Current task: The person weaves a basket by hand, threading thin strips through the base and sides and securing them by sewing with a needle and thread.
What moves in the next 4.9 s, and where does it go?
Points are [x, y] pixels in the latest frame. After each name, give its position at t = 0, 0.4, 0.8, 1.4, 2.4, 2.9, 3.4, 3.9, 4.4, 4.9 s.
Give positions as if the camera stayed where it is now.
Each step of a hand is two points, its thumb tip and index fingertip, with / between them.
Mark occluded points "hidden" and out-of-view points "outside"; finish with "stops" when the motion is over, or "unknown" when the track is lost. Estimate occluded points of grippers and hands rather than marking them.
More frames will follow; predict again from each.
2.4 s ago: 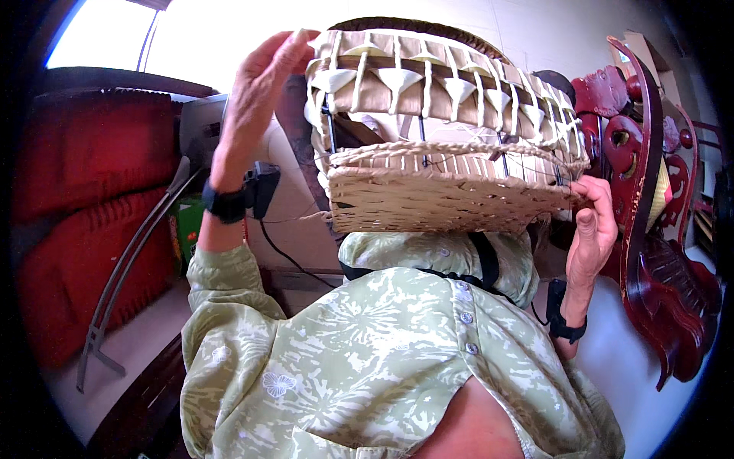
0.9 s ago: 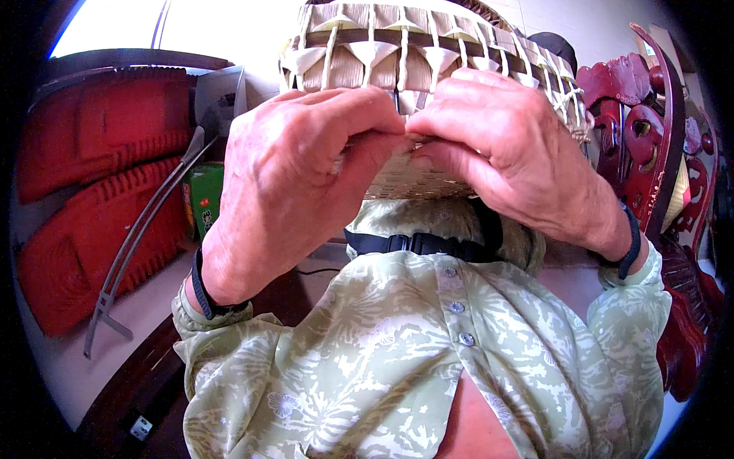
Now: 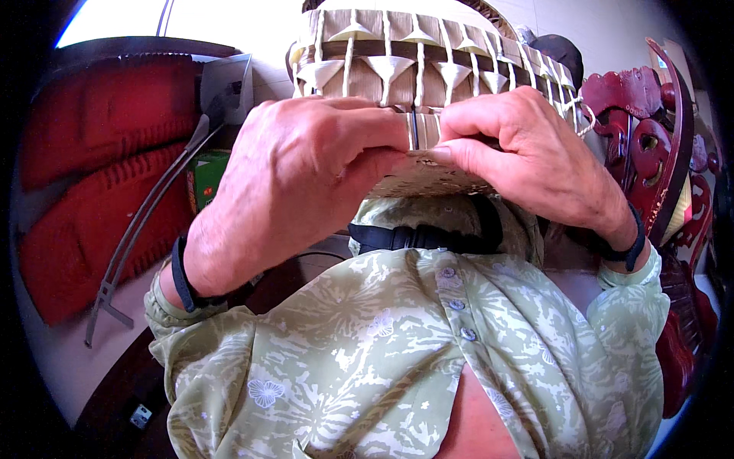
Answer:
woven basket with handle: [430, 92] [437, 94] [444, 101] [424, 122] [434, 174] [502, 153] [486, 109] [481, 131] [466, 169] [472, 173]
twisted straw cord: [422, 154] [444, 124] [495, 123] [524, 181] [461, 227] [509, 175] [565, 140] [564, 175] [544, 227] [556, 215]
thin dark thread: hidden [430, 139] [483, 232] [365, 241] [322, 317] [401, 178] [375, 148] [399, 146] hidden hidden
left hand: [387, 159]/[384, 147] [397, 139]/[391, 125] [404, 143]/[407, 138] [383, 212]/[371, 211] [364, 244]/[350, 239] [418, 189]/[411, 193] [425, 170]/[414, 171] [416, 177]/[409, 174] [400, 221]/[395, 214] [363, 210]/[371, 204]
right hand: [448, 154]/[468, 149] [474, 159]/[475, 130] [494, 254]/[521, 261] [393, 239]/[392, 209] [563, 125]/[571, 116] [587, 112]/[601, 117] [446, 175]/[451, 167] [441, 202]/[441, 198] [447, 249]/[446, 245] [461, 250]/[465, 240]

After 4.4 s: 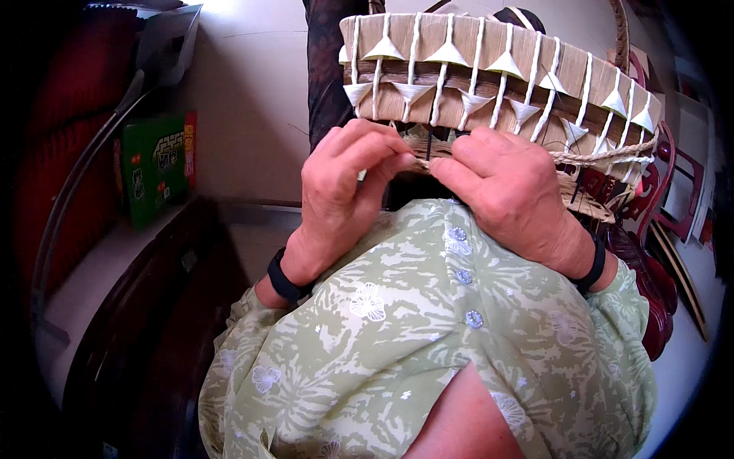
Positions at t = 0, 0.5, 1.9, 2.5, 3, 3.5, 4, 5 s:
woven basket with handle: [487, 101] [504, 101] [483, 97] [496, 96] [492, 97] [501, 95] [503, 100] [503, 87]
twisted straw cord: [568, 158] [573, 150] [562, 146] [571, 158] [576, 164] [584, 156] [584, 161] [554, 150]
thin dark thread: hidden hidden hidden hidden [431, 132] [460, 131] [498, 131] hidden
left hand: [400, 158]/[398, 148] [381, 129]/[391, 124] [402, 143]/[402, 139] [419, 152]/[416, 145] [417, 140]/[424, 135] [438, 156]/[462, 139] [481, 146]/[455, 139] [387, 160]/[376, 172]
right hand: [462, 185]/[464, 180] [477, 187]/[484, 175] [463, 191]/[467, 175] [463, 177]/[466, 159] [468, 168]/[473, 158] [474, 151]/[488, 157] [474, 169]/[489, 161] [439, 155]/[438, 129]

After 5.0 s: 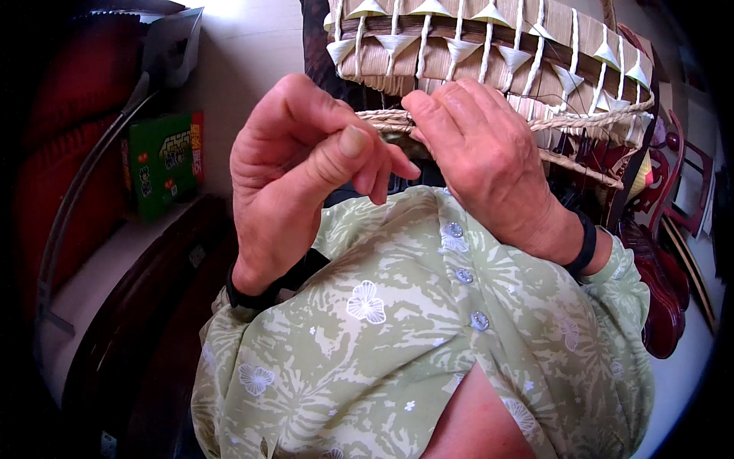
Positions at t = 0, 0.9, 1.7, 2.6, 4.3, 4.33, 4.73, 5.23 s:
woven basket with handle: [487, 63] [473, 63] [469, 68] stops
twisted straw cord: [545, 123] [557, 121] [556, 126] [561, 136] stops
thin dark thread: hidden hidden hidden [428, 120] [416, 103] [416, 103] [396, 116] [398, 105]
left hand: [354, 126]/[350, 141] [357, 47]/[355, 67] [394, 144]/[398, 138] [399, 145]/[403, 141] [401, 145]/[402, 143] [401, 145]/[402, 143] [400, 146]/[406, 135] [401, 151]/[404, 133]
right hand: [429, 134]/[424, 108] [413, 136]/[433, 129] [426, 144]/[436, 121] [438, 143]/[446, 137] [437, 144]/[448, 137] [437, 144]/[448, 137] [442, 148]/[445, 137] [436, 143]/[446, 136]

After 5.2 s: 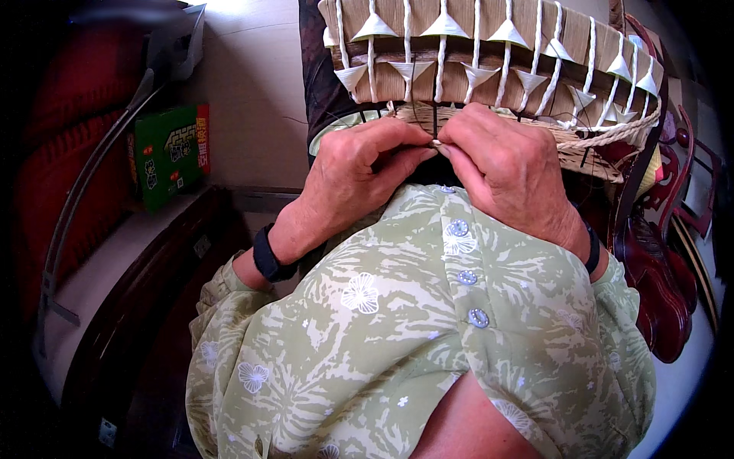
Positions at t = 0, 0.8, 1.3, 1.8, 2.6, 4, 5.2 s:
woven basket with handle: [484, 78] [481, 75] [482, 77] [480, 79] [486, 84] [484, 88] [525, 86]
twisted straw cord: [570, 145] [566, 142] [566, 143] [565, 143] [567, 148] [568, 152] [532, 138]
thin dark thread: [415, 109] hidden hidden [415, 97] [415, 97] [432, 99] [410, 116]
left hand: [419, 154]/[422, 136] [395, 153]/[411, 136] [396, 172]/[420, 140] [398, 168]/[423, 136] [415, 153]/[422, 138] [433, 134]/[426, 113] [346, 87]/[354, 115]
right hand: [453, 148]/[462, 142] [451, 148]/[458, 139] [452, 148]/[456, 139] [453, 148]/[457, 141] [462, 158]/[464, 149] [462, 167]/[464, 156] [564, 150]/[573, 146]

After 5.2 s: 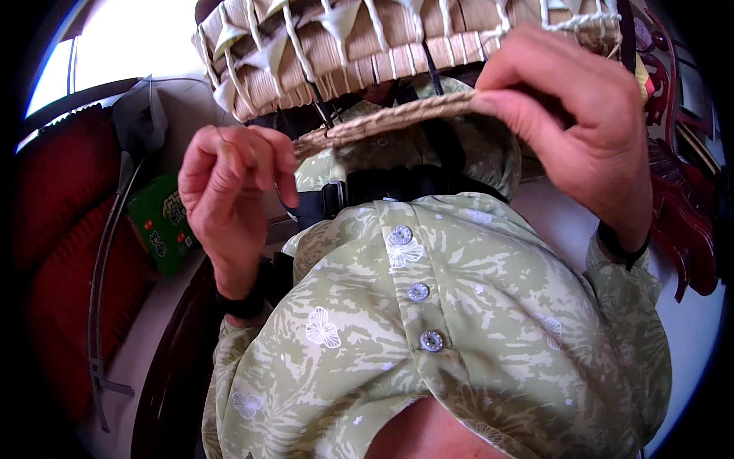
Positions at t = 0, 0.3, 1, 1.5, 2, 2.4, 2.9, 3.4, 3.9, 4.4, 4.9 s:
woven basket with handle: [407, 48] [396, 20] [369, 5] [360, 12] [365, 26] [376, 13] [386, 38] [381, 28] [373, 17] [381, 17] [395, 5]
twisted straw cord: [442, 104] [421, 74] [393, 60] [401, 61] [419, 36] [394, 41] [455, 88] [388, 103] [365, 97] [378, 91] [368, 93]
thin dark thread: [300, 140] [192, 111] [278, 58] [396, 21] [406, 59] [414, 100] [424, 165] [374, 90] [311, 58] [323, 99] [290, 4]
left hand: [222, 147]/[250, 162] [188, 113]/[203, 122] [350, 82]/[349, 63] [348, 89]/[340, 85] [346, 81]/[343, 72] [357, 70]/[355, 67] [395, 115]/[389, 107] [375, 105]/[371, 102] [351, 73]/[348, 75] [356, 86]/[353, 78] [221, 17]/[263, 10]
right hand: [492, 101]/[500, 92] [473, 63]/[487, 56] [437, 45]/[442, 32] [448, 21]/outside outside [425, 72]/[428, 65] [443, 226]/[487, 232] [398, 103]/[390, 64] [389, 81]/[363, 50] [430, 102]/[403, 75] [437, 101]/[422, 79]

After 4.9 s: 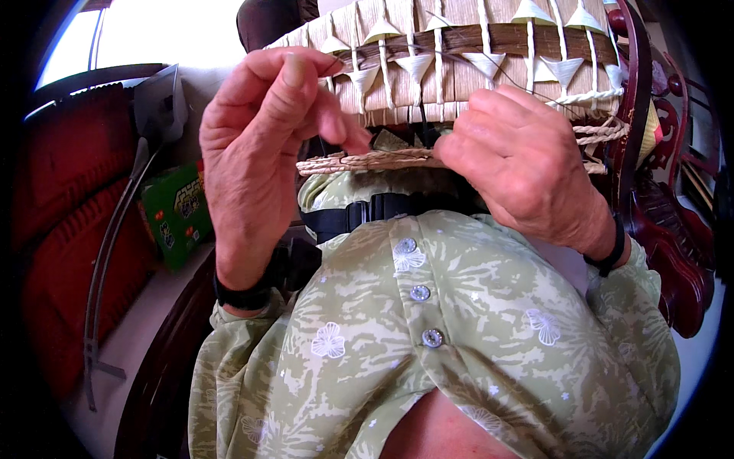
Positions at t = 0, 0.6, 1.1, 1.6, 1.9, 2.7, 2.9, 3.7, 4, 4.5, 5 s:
woven basket with handle: [447, 75] [432, 94] [448, 99] [454, 93] [449, 97] [443, 99] [448, 97] [418, 112] [421, 112] [445, 75] [442, 87]
twisted straw cord: [413, 154] [410, 165] [428, 171] [440, 174] [437, 176] [448, 171] [590, 178] [415, 185] [415, 191] [426, 150] [437, 162]
thin dark thread: [361, 65] [319, 147] [420, 138] [395, 220] [459, 141] [456, 149] [472, 163] [367, 233] [376, 222] [398, 189] [394, 176]
left hand: [294, 65]/[333, 63] [323, 161]/[317, 162] [408, 136]/[398, 137] [425, 160]/[429, 145] [417, 156]/[430, 153] [405, 153]/[425, 134] [424, 162]/[441, 149] [332, 270]/[350, 266] [333, 245]/[350, 250] [355, 206]/[371, 212] [326, 157]/[345, 170]
right hand: [469, 169]/[461, 151] [462, 177]/[454, 162] [478, 191]/[465, 166] [476, 193]/[470, 171] [466, 191]/[468, 173] [475, 156]/[477, 146] [464, 177]/[483, 147] [453, 190]/[465, 186] [456, 198]/[457, 190] [459, 157]/[473, 151] [481, 178]/[483, 170]

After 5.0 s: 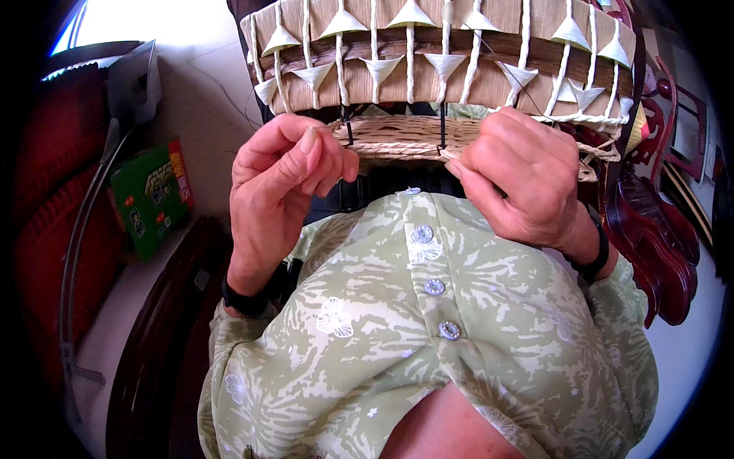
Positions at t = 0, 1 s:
twisted straw cord: [427, 150] [447, 148]
thin dark thread: [384, 161] [357, 161]
left hand: [312, 136]/[331, 151] [394, 191]/[440, 148]

